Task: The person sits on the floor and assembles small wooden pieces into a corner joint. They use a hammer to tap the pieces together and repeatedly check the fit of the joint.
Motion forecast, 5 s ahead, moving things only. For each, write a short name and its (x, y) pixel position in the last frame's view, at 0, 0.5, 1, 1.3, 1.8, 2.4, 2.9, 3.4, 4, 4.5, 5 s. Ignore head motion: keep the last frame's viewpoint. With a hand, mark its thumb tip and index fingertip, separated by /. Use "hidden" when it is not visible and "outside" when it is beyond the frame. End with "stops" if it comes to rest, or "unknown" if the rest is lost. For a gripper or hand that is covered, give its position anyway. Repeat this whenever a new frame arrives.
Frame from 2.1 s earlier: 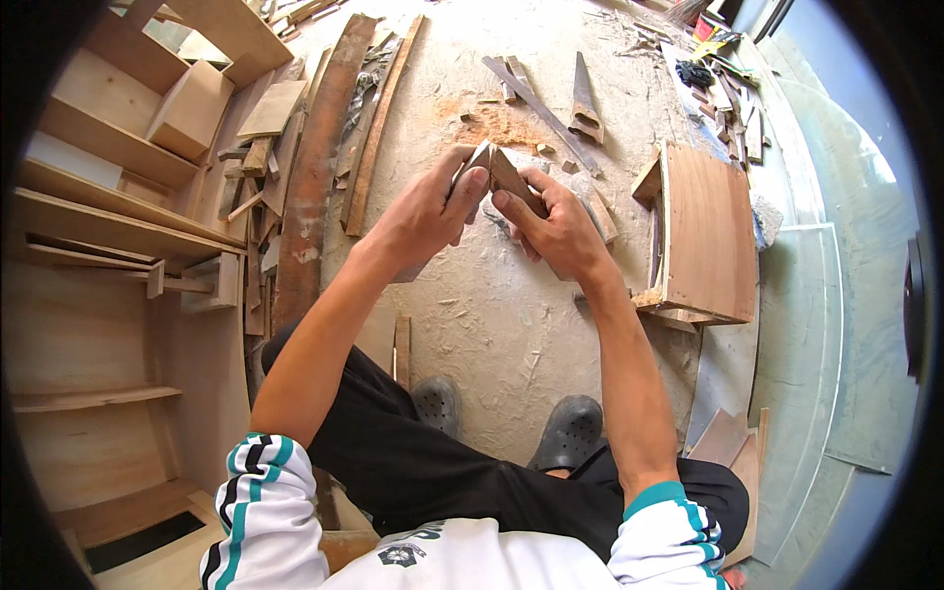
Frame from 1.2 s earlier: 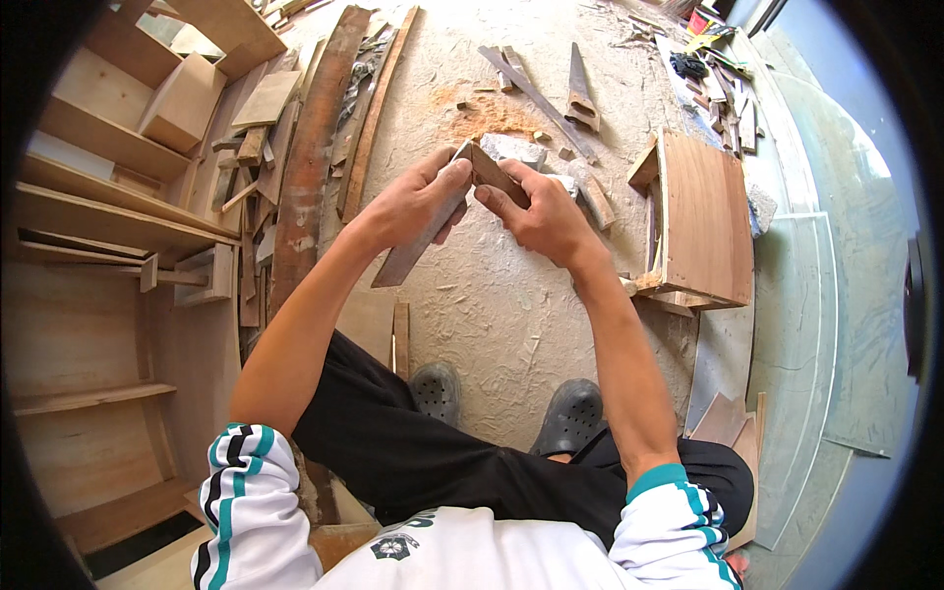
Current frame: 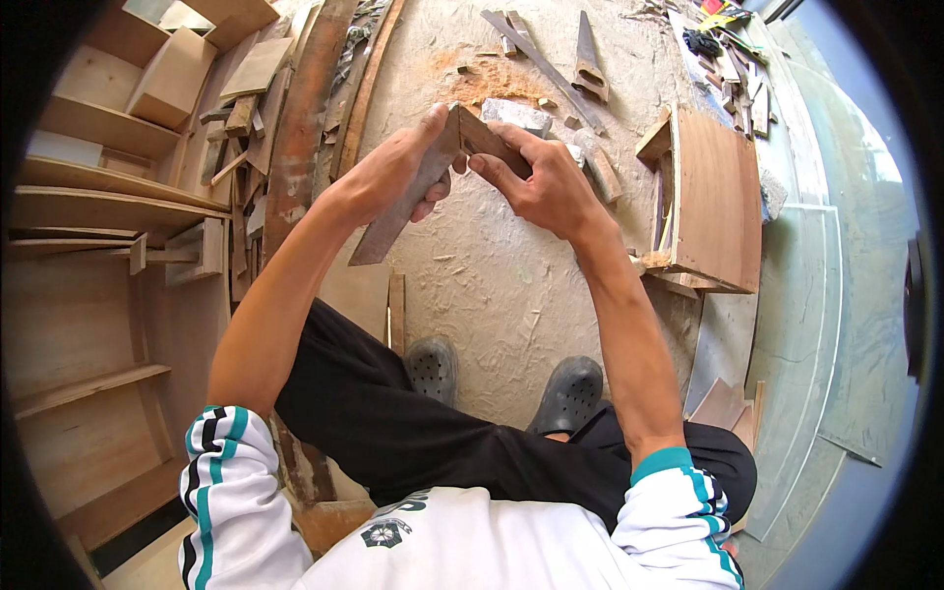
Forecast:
L-shaped wooden corner joint: (459, 130) (461, 103) (434, 89) (431, 96) (429, 116) (442, 168) (443, 204) (447, 193) (453, 130) (461, 140) (443, 175)
left hand: (445, 102)/(456, 171) (447, 79)/(466, 121) (422, 69)/(439, 103) (429, 78)/(437, 118) (424, 104)/(435, 128) (473, 220)/(437, 157) (470, 262)/(432, 205) (475, 247)/(429, 213) (477, 154)/(470, 140) (442, 111)/(475, 158) (437, 139)/(452, 196)
right hand: (473, 166)/(480, 136) (476, 135)/(487, 117) (499, 165)/(500, 119) (497, 171)/(494, 107) (503, 191)/(489, 121) (516, 209)/(519, 160) (530, 223)/(526, 180) (509, 224)/(514, 187) (498, 193)/(510, 173) (498, 197)/(495, 126) (472, 217)/(468, 165)

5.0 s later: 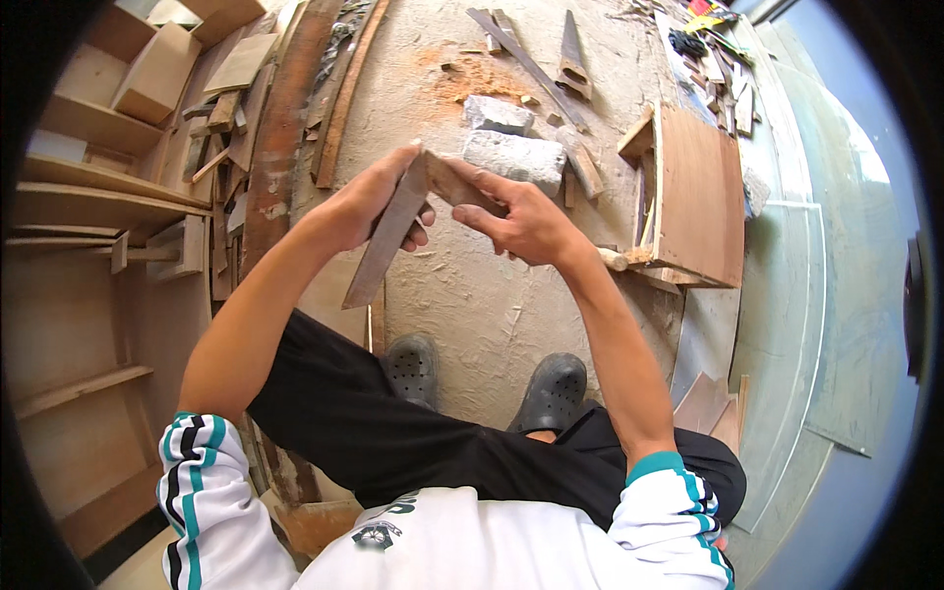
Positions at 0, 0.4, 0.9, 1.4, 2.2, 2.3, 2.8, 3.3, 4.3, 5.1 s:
L-shaped wooden corner joint: (425, 174) (403, 152) (406, 133) (406, 73) (395, 75) (395, 75) (389, 85) (380, 95) (326, 141) (353, 160)
small triangular wood block: (555, 119) (555, 119) (544, 85) (533, 53) (428, 78) (437, 73) (412, 80) (400, 91) (350, 143) (362, 156)
left hand: (419, 137)/(433, 194) (417, 144)/(401, 172) (407, 96)/(407, 144) (386, 51)/(425, 72) (357, 31)/(418, 50) (356, 33)/(419, 50) (352, 43)/(408, 49) (353, 67)/(404, 68) (321, 104)/(366, 103) (367, 91)/(384, 100)
right hand: (453, 216)/(450, 163) (516, 158)/(516, 151) (549, 124)/(559, 115) (561, 71)/(557, 62) (438, 94)/(467, 76) (440, 91)/(469, 77) (429, 99)/(440, 92) (417, 106)/(423, 110) (365, 151)/(379, 145) (383, 157)/(390, 151)

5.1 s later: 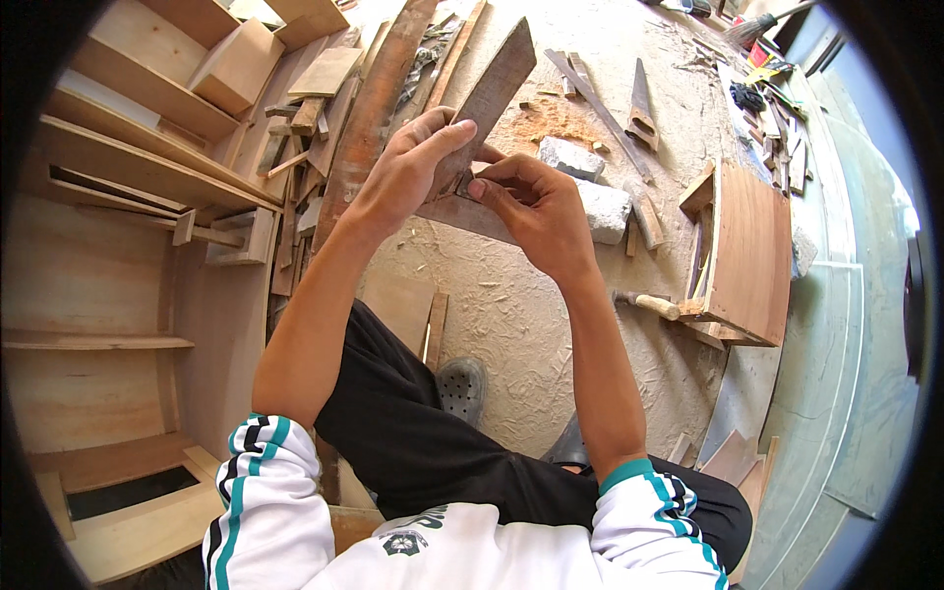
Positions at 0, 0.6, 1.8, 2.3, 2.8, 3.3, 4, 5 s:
L-shaped wooden corner joint: (447, 184) (444, 197) (448, 207) (436, 218) (427, 202) (428, 205) (432, 209) (449, 199)
left hand: (468, 124)/(480, 133) (448, 122)/(478, 130) (403, 104)/(459, 168) (381, 119)/(446, 167) (379, 110)/(430, 146) (391, 114)/(427, 146) (400, 108)/(437, 147) (389, 91)/(454, 116)
right hand: (475, 187)/(480, 182) (475, 193)/(483, 189) (482, 231)/(490, 178) (468, 246)/(472, 188) (464, 219)/(479, 171) (464, 220)/(470, 171) (477, 227)/(482, 180) (465, 241)/(488, 174)

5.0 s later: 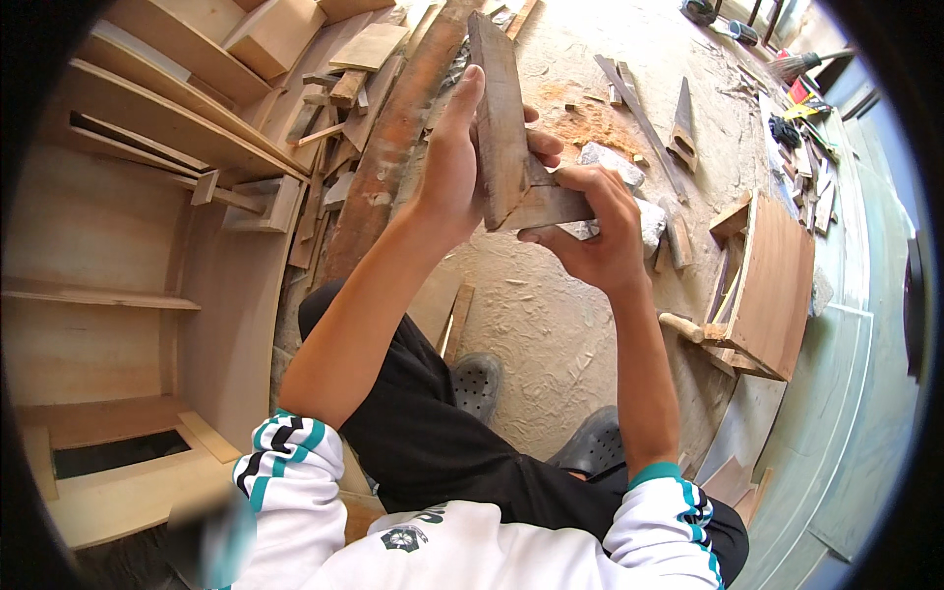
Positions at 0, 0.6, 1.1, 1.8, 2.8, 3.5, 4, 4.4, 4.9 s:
L-shaped wooden corner joint: (512, 195) (490, 214) (495, 210) (492, 219) (547, 170) (533, 158) (559, 150) (539, 142) (539, 148)
small triangular wood block: (540, 173) (515, 189) (519, 183) (516, 194) hidden (558, 157) (585, 159) (567, 153) (566, 153)
left hand: (468, 73)/(527, 111) (447, 82)/(505, 128) (450, 83)/(501, 124) (440, 99)/(505, 135) (525, 130)/(578, 138) (556, 184)/(535, 173) (580, 174)/(562, 165) (553, 150)/(544, 141) (547, 146)/(547, 144)
right hand: (520, 240)/(553, 176) (514, 242)/(537, 184) (511, 235)/(537, 175) (504, 247)/(529, 185) (515, 232)/(554, 164) (533, 203)/(572, 160) (542, 194)/(580, 165) (528, 191)/(566, 169) (528, 199)/(572, 166)

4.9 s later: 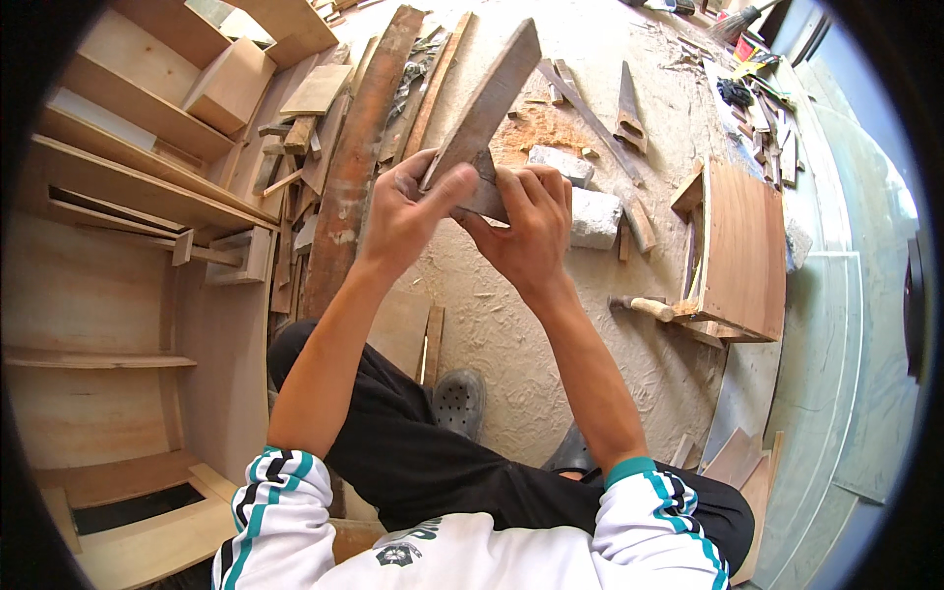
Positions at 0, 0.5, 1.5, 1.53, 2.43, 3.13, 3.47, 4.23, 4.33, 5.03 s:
L-shaped wooden corner joint: (457, 165) (421, 200) (463, 189) (462, 189) (410, 198) (482, 218) (529, 257) (526, 295) stops
small triangular wood block: (484, 164) (449, 184) hidden hidden (446, 184) (502, 205) (544, 253) (532, 300) stops
left hand: (458, 162)/(465, 159) (416, 132)/(452, 153) (415, 138)/(474, 160) (417, 139)/(474, 161) (447, 199)/(438, 175) (504, 223)/(495, 209) (549, 271)/(544, 260) (529, 310)/(525, 298) stops
right hand: (459, 215)/(493, 175) (432, 243)/(463, 194) (460, 247)/(476, 189) (460, 247)/(476, 189) (464, 224)/(465, 178) (520, 224)/(516, 201) (558, 264)/(556, 251) (541, 306)/(538, 297) stops

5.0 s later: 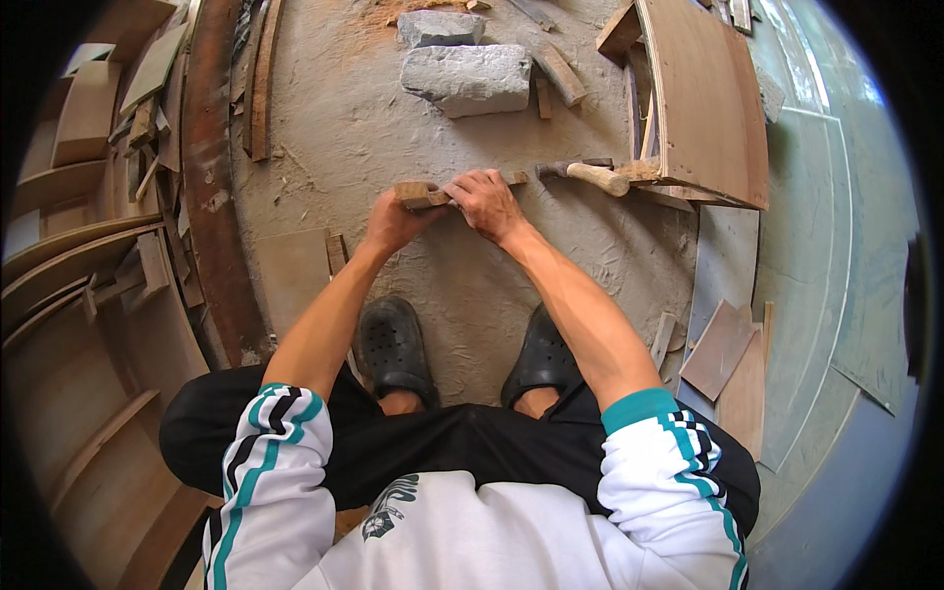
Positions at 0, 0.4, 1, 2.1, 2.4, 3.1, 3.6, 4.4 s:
left hand: (442, 208)/(433, 192) (439, 208)/(430, 195) (440, 208)/(434, 192) (374, 122)/(370, 81) (480, 85)/(459, 31) (473, 103)/(443, 45) (679, 5)/outside (677, 10)/(649, 12)
right hand: (458, 198)/(447, 190) (457, 202)/(445, 187) (457, 201)/(448, 188) (473, 142)/(473, 127) (509, 87)/(521, 84) outside (664, 15)/(664, 24) outside

